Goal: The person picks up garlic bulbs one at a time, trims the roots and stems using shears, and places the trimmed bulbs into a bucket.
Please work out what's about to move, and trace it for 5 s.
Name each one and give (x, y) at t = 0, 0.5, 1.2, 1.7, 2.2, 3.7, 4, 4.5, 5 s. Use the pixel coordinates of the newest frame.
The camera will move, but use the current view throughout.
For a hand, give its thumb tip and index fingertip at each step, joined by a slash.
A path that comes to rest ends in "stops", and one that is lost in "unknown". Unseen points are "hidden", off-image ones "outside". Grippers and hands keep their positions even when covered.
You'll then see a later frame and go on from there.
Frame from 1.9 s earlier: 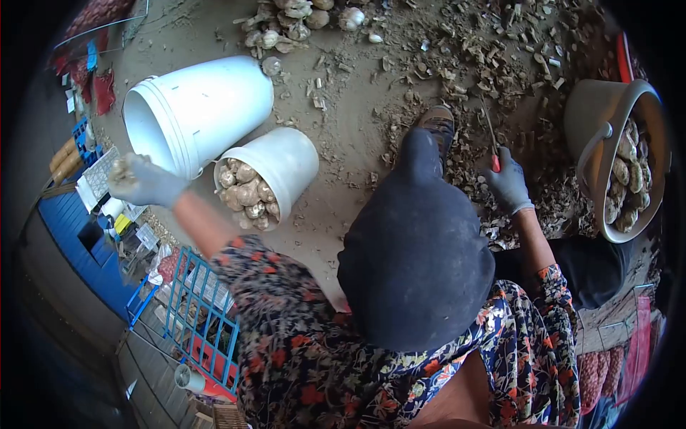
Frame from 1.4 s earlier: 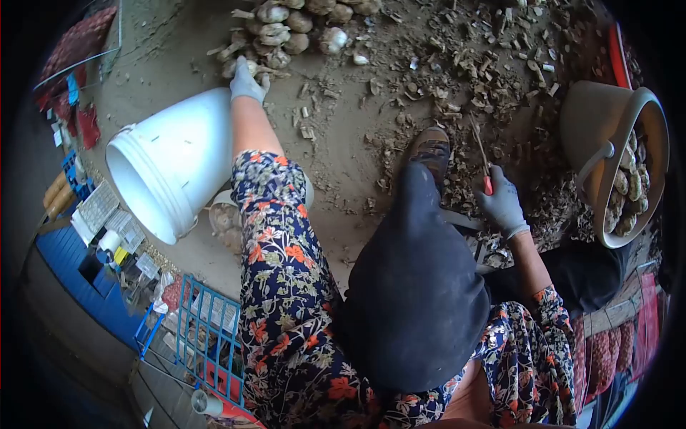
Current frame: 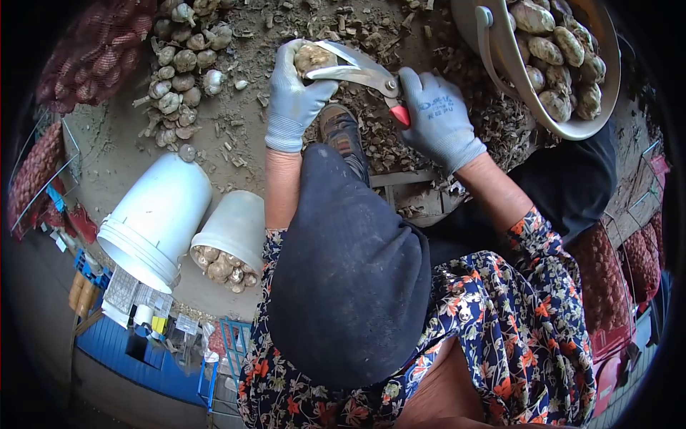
red-handled shears: (386, 86) (392, 87) (419, 114) (367, 95) (370, 82) (400, 106) (374, 121) (371, 114) (425, 120)
tan garlic bulb: (314, 60) (332, 69) hidden hidden hidden hidden hidden hidden hidden
white garlic bulb: (213, 82) (213, 82) (213, 82) (257, 72) (289, 74) (306, 89) (307, 85) (327, 85) (256, 12)
left hand: (333, 77)/(305, 43) (357, 82)/(335, 56) (216, 95)/(217, 101) (276, 79)/(253, 61) (305, 91)/(285, 59) (318, 103)/(308, 69) (325, 96)/(304, 75) (353, 96)/(321, 66) (275, 3)/(265, 1)
right hand: (396, 110)/(407, 85) (399, 113)/(411, 96) (414, 128)/(421, 114) (377, 117)/(386, 100) (379, 104)/(393, 75) (398, 126)/(411, 116) (369, 149)/(386, 117) (369, 138)/(385, 124) (412, 137)/(422, 128)

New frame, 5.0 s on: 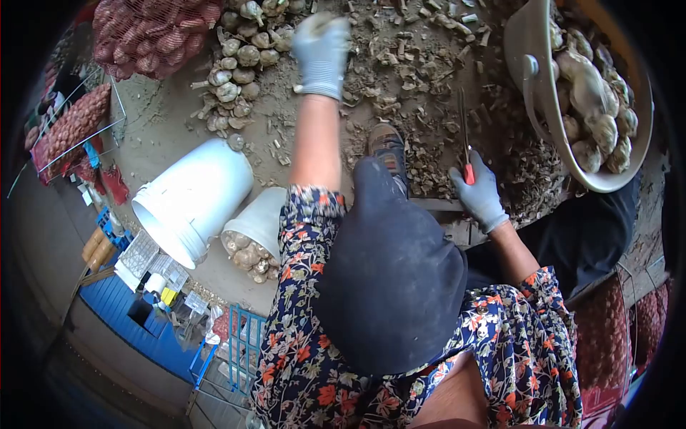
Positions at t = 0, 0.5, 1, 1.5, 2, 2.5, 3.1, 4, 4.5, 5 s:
red-handled shears: (466, 153) (423, 110) (431, 105) (389, 124) (400, 131) (408, 134) (402, 141) (450, 152) (449, 150) (423, 149)
dirt-caked garlic bulb: hidden (253, 63) (302, 101) (326, 109) (344, 124) (350, 118) (363, 121) (563, 80) hidden hidden
left hand: (344, 21)/(335, 17) (262, 54)/(243, 61) (305, 97)/(304, 93) (341, 120)/(321, 95) (358, 143)/(343, 104) (363, 133)/(356, 107) (380, 137)/(361, 103) (511, 126)/(517, 53) (277, 88)/(260, 81) (312, 91)/(301, 76)
right hand: (452, 167)/(462, 160) (423, 120)/(423, 92) (431, 122)/(432, 100) (401, 148)/(409, 123) (412, 150)/(416, 125) (411, 157)/(424, 143) (405, 163)/(418, 148) (435, 169)/(448, 173) (439, 167)/(451, 163) (414, 174)/(430, 165)

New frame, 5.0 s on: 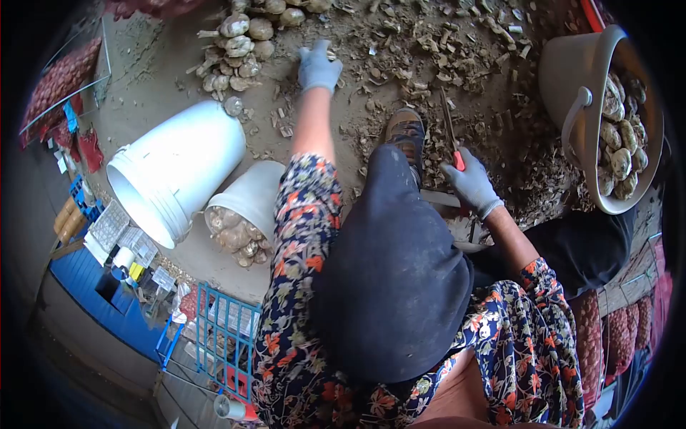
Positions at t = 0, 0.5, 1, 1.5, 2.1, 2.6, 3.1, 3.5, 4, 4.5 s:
red-handled shears: (452, 143) (477, 146) (469, 145) (419, 131) (434, 128) (450, 147) (450, 138) (436, 132) (421, 118) (445, 122)
small pale garlic bulb: (307, 51) (146, 188) hidden hidden hidden hidden hidden hidden hidden hidden
long-stemmed garlic bulb: hidden hidden (241, 82) (315, 91) (386, 94) (393, 82) (351, 102) (279, 96) (348, 112) (365, 112)
brownish garlic bulb: hidden hidden hidden (291, 78) (291, 78) (291, 78) (291, 78) (291, 78) (364, 92) (387, 103)
left hand: (337, 62)/(328, 43) (156, 170)/(152, 173) (254, 77)/(241, 75) (331, 108)/(314, 81) (404, 118)/(387, 76) (403, 97)/(401, 75) (329, 112)/(332, 91) (279, 73)/(272, 82) (367, 109)/(357, 73) (395, 122)/(381, 77)
right hand: (442, 166)/(455, 159) (462, 165)/(471, 158) (456, 165)/(467, 162) (425, 152)/(432, 142) (432, 155)/(449, 133) (443, 171)/(460, 156) (441, 153)/(454, 154) (428, 152)/(444, 149) (423, 143)/(435, 126) (452, 142)/(461, 112)

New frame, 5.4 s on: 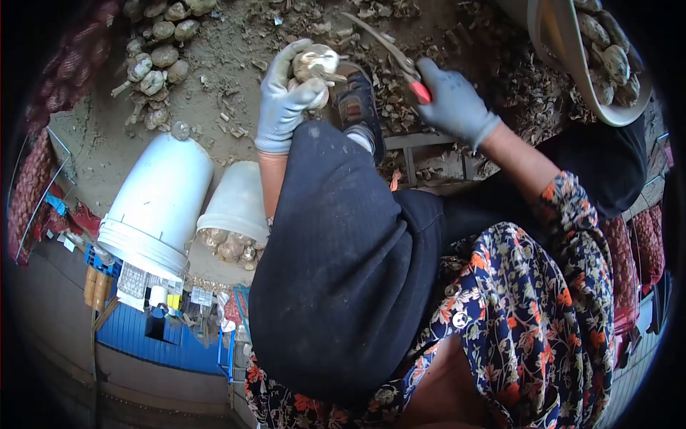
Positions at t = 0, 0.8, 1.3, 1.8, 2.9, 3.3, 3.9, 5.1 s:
red-handled shears: (408, 69) (417, 85) (443, 79) (382, 38) (393, 35) (422, 62) (477, 90) (473, 111)
long-stemmed garlic bulb: (313, 93) (348, 54) hidden hidden hidden hidden hidden hidden
brownish garlic bulb: (315, 63) (318, 7) hidden hidden hidden hidden hidden hidden
garlic bulb with dry stalk: hidden hidden (153, 16) outside (299, 15) hidden hidden hidden
large round garlic bulb: hidden hidden hidden hidden outside outside outside (472, 28)
left hand: (322, 86)/(309, 48) (335, 29)/outside outside (210, 1)/outside (313, 27)/outside outside outside outside
right hand: (413, 92)/(422, 76) (395, 110)/(405, 117) (422, 98)/(435, 104) (388, 63)/(398, 45) (377, 65)/(394, 66) (414, 85)/(426, 84) (479, 126)/(476, 111) (465, 146)/(468, 131)

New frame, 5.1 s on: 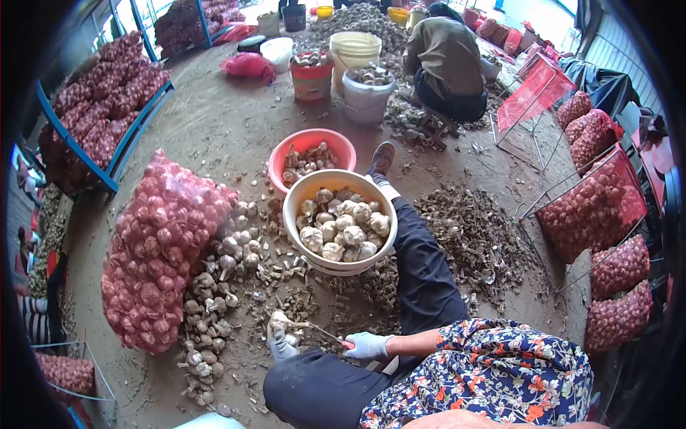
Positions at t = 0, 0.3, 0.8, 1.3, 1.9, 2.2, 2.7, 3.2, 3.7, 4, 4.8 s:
red-handled shears: (338, 339) (317, 334) (287, 338) (316, 331) (312, 334) (312, 335) (314, 342) (316, 338) (329, 339) (330, 342) (315, 329)
large round garlic bulb: (279, 321) (257, 323) (255, 334) (269, 336) (276, 334) (276, 332) (280, 337) (281, 335) (268, 318) (265, 267) hidden
left hand: (274, 304)/(268, 294) (266, 325)/(254, 317) (272, 336)/(254, 331) (285, 338)/(265, 329) (289, 340)/(267, 328) (289, 340)/(268, 328) (294, 342)/(273, 333) (295, 344)/(275, 331) (285, 325)/(262, 312) (275, 272)/(252, 246) (253, 334)/(257, 320)
right hand: (344, 354)/(350, 348) (318, 349)/(328, 346) (286, 351)/(295, 356) (320, 342)/(324, 332) (323, 347)/(324, 335) (321, 345)/(322, 330) (326, 352)/(328, 340) (326, 347)/(326, 332) (329, 341)/(339, 341) (330, 347)/(341, 344) (323, 341)/(324, 332)

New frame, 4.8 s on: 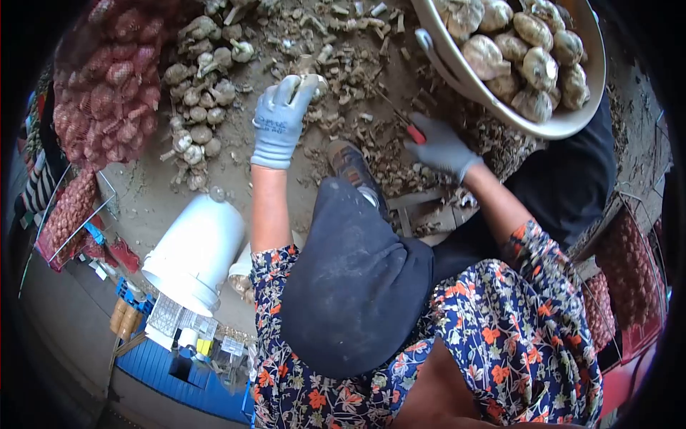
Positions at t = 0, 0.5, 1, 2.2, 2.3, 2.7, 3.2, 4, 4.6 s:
red-handled shears: (403, 120) (380, 126) (394, 140) (406, 153) (404, 154) (424, 141) (426, 135) (390, 98) (383, 126)
muddy-rooted garlic bulb: (309, 87) (325, 111) (315, 128) (354, 144) (353, 143) (360, 102) outside hidden hidden
grey-brown garlic bulb: hidden hidden hidden hidden hidden hidden outside (310, 78) (327, 95)
left hand: (298, 99)/(314, 78) (323, 130)/(339, 109) (324, 137)/(301, 119) (374, 175)/(368, 135) (373, 174)/(371, 137) (364, 144)/(359, 78) outside (337, 98)/(300, 58) (352, 108)/(310, 83)
right hand: (407, 146)/(413, 130) (387, 147)/(396, 132) (390, 159)/(403, 151) (418, 169)/(418, 146) (418, 172)/(421, 149) (424, 158)/(435, 149) (427, 146)/(436, 140) (404, 127)/(411, 103) (379, 158)/(403, 129)

